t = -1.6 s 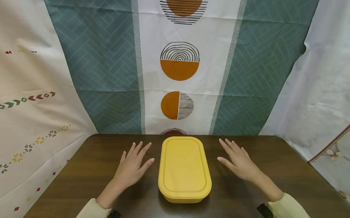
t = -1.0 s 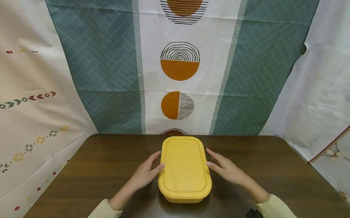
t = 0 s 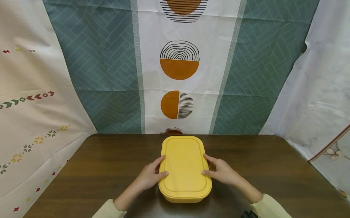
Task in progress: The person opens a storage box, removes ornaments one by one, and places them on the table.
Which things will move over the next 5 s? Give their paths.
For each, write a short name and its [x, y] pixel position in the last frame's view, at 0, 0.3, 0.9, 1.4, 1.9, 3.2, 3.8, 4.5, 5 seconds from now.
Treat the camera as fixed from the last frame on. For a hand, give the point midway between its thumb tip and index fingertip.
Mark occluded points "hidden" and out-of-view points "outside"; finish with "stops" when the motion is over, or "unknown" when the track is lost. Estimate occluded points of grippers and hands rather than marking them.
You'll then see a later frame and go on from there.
yellow plastic lid: [185, 165] [184, 162] [179, 158] [157, 160] [131, 166] [123, 174] [125, 174] stops
left hand: [165, 165] [164, 163] [158, 159] [135, 160] [112, 164] [103, 171] [105, 171] [114, 168] [138, 162]
right hand: [201, 163] [201, 161] [196, 152] [176, 154] [152, 161] [138, 179] [137, 181] [138, 178] [163, 175]

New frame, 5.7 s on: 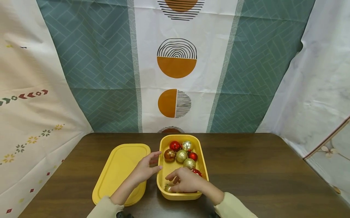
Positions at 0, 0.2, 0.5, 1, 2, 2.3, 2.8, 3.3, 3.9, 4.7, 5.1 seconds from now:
small smooth gold ornament: [170, 189] [169, 189] [170, 189] [169, 188] [202, 149] [211, 146] [216, 147] stops
right hand: [166, 186] [166, 189] [167, 191] [166, 188] [201, 149] [210, 146] [215, 145] [216, 148] [216, 147] [212, 147] [200, 159]

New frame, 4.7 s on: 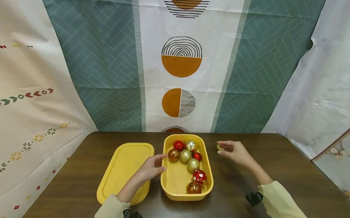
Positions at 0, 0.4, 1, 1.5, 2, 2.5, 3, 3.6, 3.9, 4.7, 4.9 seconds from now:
shiny bronze ornament: [194, 188] [194, 188] [194, 188] [194, 188] [194, 187] [193, 187] [196, 175] [214, 154] [225, 149] [236, 146] [235, 148]
right hand: [217, 148] [205, 160] [193, 179] [191, 187] [191, 189] [191, 188] [194, 174] [215, 153] [227, 148] [237, 145] [236, 146]

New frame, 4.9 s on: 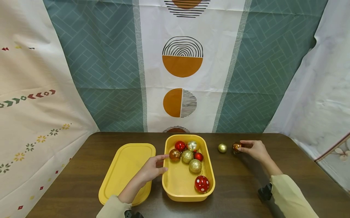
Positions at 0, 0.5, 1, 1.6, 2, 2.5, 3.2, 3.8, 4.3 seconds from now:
right hand: [238, 146] [237, 148] [238, 147] [235, 143] [223, 146] [205, 155] [191, 163] stops

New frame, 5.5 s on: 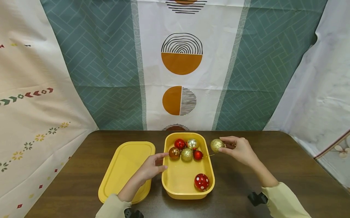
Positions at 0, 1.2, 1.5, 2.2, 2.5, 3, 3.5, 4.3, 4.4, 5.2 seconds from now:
gold glitter ornament: [217, 145] [228, 155] stops
right hand: [218, 145] [228, 154] [228, 154] [230, 153] [229, 153] [214, 161] [200, 172] [198, 182] stops

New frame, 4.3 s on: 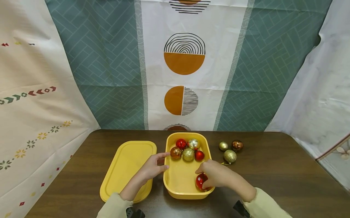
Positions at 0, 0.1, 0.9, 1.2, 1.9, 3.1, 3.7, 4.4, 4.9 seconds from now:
red polka-dot ornament: [202, 181] [202, 181] [202, 180] [203, 165] [222, 153] [246, 154] [245, 156] [245, 157] [245, 159]
right hand: [199, 182] [199, 182] [199, 181] [201, 165] [222, 153] [246, 153] [245, 156] [246, 155] [240, 150]

